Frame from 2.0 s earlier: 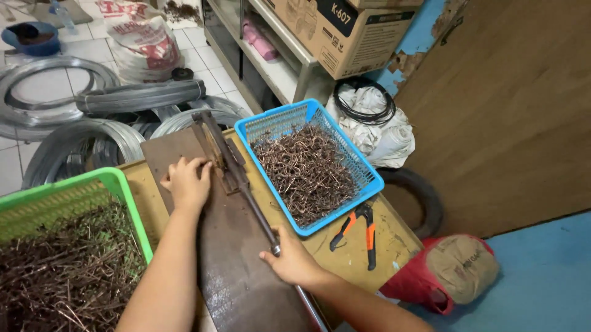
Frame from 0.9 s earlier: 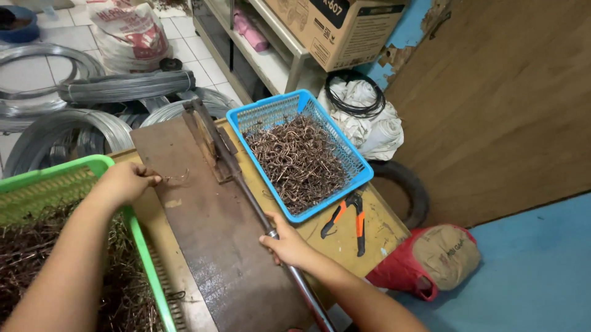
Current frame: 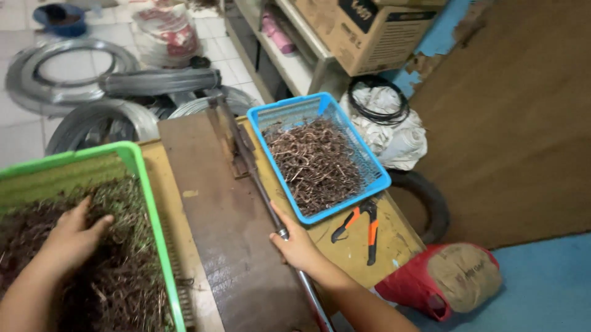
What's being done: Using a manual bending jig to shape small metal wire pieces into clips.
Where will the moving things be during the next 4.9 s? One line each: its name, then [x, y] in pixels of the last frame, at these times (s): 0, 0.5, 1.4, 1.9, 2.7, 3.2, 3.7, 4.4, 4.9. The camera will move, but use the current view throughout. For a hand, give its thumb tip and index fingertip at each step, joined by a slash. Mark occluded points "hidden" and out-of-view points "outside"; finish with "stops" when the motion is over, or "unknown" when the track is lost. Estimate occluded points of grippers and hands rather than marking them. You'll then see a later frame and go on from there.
long steel lever handle of the bending jig: [283, 233] [281, 232] [279, 232] [280, 232] [285, 215] [281, 215] [282, 220] stops
small copper wire clip: hidden hidden [96, 218] [96, 216] [196, 156] [225, 146] [232, 148] stops
left hand: [112, 217]/[87, 198] [107, 248]/[110, 236] [90, 217]/[92, 207] [99, 220]/[92, 213] [190, 149]/[185, 149] [212, 144]/[206, 144] [225, 142]/[221, 144] stops
right hand: [272, 235]/[272, 200] [270, 235]/[269, 199] [268, 235]/[268, 199] [269, 235]/[268, 199] [272, 222]/[271, 185] [267, 220]/[268, 184] [268, 224]/[270, 188] stops

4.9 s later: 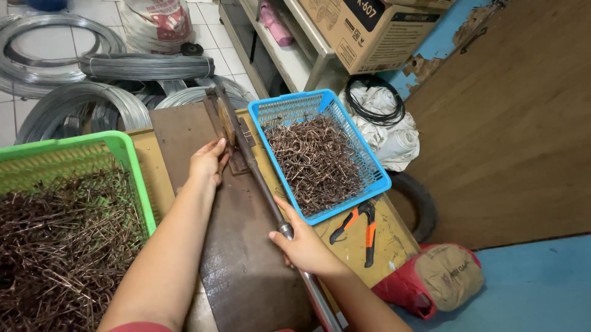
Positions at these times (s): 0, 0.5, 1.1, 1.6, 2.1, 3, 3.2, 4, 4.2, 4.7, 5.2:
long steel lever handle of the bending jig: [285, 230] [284, 231] [282, 232] [282, 231] [279, 228] [278, 228] [278, 228] [279, 232] [280, 236] [293, 216] [290, 231]
small copper wire clip: [231, 145] [232, 145] [227, 143] [227, 143] [227, 143] [227, 143] [227, 143] [226, 144] [225, 144] [225, 148] [201, 172]
left hand: [223, 139]/[221, 139] [224, 139]/[220, 140] [298, 169]/[288, 131] [309, 202]/[311, 168] [312, 201]/[311, 170] [310, 204]/[314, 168] [311, 204]/[313, 165] [240, 149]/[221, 133] [219, 139]/[212, 139] [219, 147]/[220, 145] [190, 170]/[192, 170]
right hand: [271, 233]/[273, 195] [270, 234]/[272, 196] [271, 235]/[279, 202] [264, 239]/[273, 221] [263, 234]/[267, 226] [276, 237]/[271, 229] [277, 235]/[274, 224] [271, 235]/[277, 226] [267, 239]/[278, 214] [280, 225]/[289, 186] [278, 239]/[285, 203]

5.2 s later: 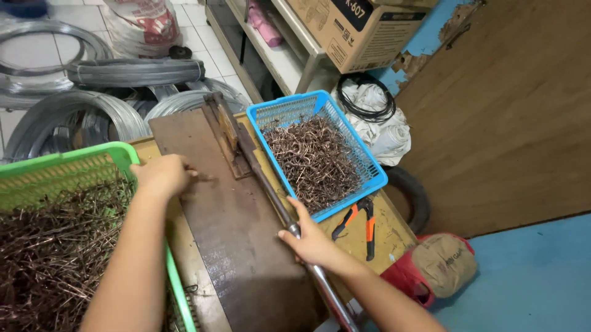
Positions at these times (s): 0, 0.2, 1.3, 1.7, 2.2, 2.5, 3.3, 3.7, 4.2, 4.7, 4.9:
long steel lever handle of the bending jig: [293, 229] [288, 233] [287, 234] [287, 236] [289, 236] [291, 235] [290, 236] [298, 226] [295, 216] [289, 230] [287, 229]
small copper wire clip: [202, 176] [182, 167] hidden hidden hidden hidden hidden hidden hidden hidden hidden
small copper wire clip: hidden hidden hidden hidden [127, 262] [122, 257] [208, 199] [200, 155] [219, 149] [236, 145] [234, 144]
left hand: [191, 175]/[193, 174] [171, 161]/[170, 163] [118, 220]/[68, 195] [150, 258]/[120, 241] [130, 272]/[121, 270] [119, 259]/[121, 256] [205, 194]/[202, 173] [200, 149]/[194, 148] [206, 147]/[196, 151] [227, 144]/[222, 149] [220, 141]/[217, 147]
right hand: [282, 236]/[287, 202] [276, 237]/[281, 204] [275, 236]/[279, 207] [275, 239]/[278, 210] [276, 238]/[281, 209] [278, 238]/[282, 210] [279, 241]/[284, 212] [287, 232]/[292, 199] [284, 222]/[285, 186] [277, 236]/[280, 202] [276, 234]/[278, 201]

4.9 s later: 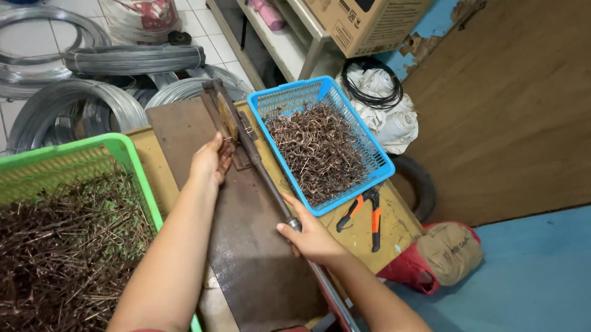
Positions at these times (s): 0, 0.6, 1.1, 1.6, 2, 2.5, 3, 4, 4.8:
long steel lever handle of the bending jig: [293, 224] [292, 225] [290, 224] [291, 226] [290, 228] [290, 227] [290, 227] [288, 230] [301, 212]
small copper wire clip: [236, 135] [239, 135] [233, 140] [233, 140] [233, 140] [233, 140] [233, 140] [228, 138] [233, 146]
left hand: [221, 132]/[219, 138] [229, 136]/[224, 138] [312, 216]/[330, 184] [319, 210]/[331, 179] [319, 213]/[329, 182] [318, 211]/[329, 179] [316, 214]/[327, 183] [219, 127]/[223, 133] [222, 145]/[225, 145]
right hand: [281, 229]/[282, 194] [280, 228]/[281, 199] [278, 225]/[277, 224] [272, 236]/[282, 227] [279, 233]/[278, 226] [278, 229]/[283, 221] [278, 229]/[282, 225] [273, 235]/[282, 213] [289, 222]/[296, 183]

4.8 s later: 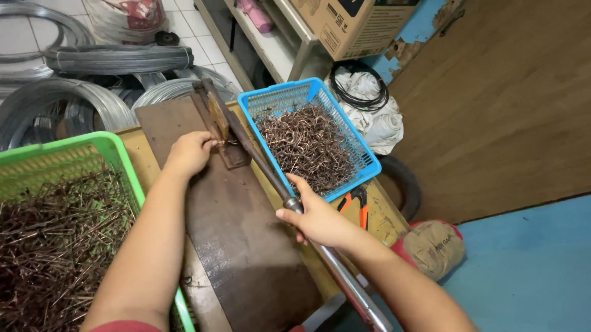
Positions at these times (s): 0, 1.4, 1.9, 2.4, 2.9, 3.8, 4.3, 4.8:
long steel lever handle of the bending jig: [293, 205] [283, 221] stops
small copper wire clip: hidden hidden hidden hidden hidden [107, 244] [88, 238] [77, 220]
left hand: [214, 142]/[216, 141] [204, 144]/[203, 151] [172, 130]/[174, 109] [134, 260]/[110, 208] [140, 286]/[137, 246] [112, 256]/[100, 262] [90, 248]/[91, 246] [74, 225]/[71, 218]
right hand: [281, 215]/[287, 177] [270, 222]/[275, 192] stops

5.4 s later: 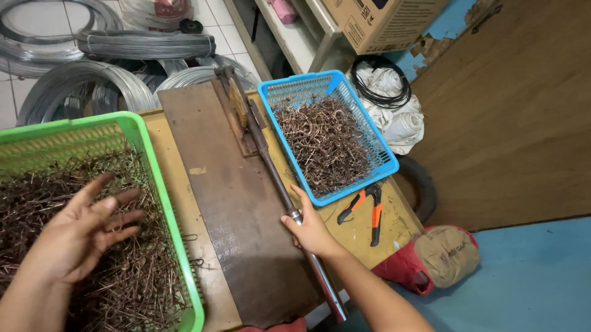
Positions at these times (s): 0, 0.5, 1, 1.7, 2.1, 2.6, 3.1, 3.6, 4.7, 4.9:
long steel lever handle of the bending jig: [295, 216] [295, 217] [295, 216] [304, 202] [301, 204] [296, 211] stops
small copper wire clip: [157, 182] [201, 171] [225, 155] [222, 127] [233, 129] [239, 129] [241, 129] [242, 128] [246, 125] [246, 125]
left hand: [112, 203]/[109, 172] [198, 179]/[197, 160] [226, 154]/[228, 142] [217, 126]/[216, 123] [230, 124]/[226, 123] [231, 125]/[228, 118] [235, 129]/[230, 127] [238, 127]/[233, 126] [315, 200]/[332, 166] [314, 199]/[330, 167]
right hand: [282, 217]/[291, 185] [282, 218]/[292, 185] [285, 219]/[292, 187] [294, 210]/[292, 176] [288, 210]/[287, 174] [284, 213]/[287, 179] [281, 213]/[285, 175] [281, 213]/[284, 176] [272, 222]/[284, 203] [276, 219]/[287, 207]

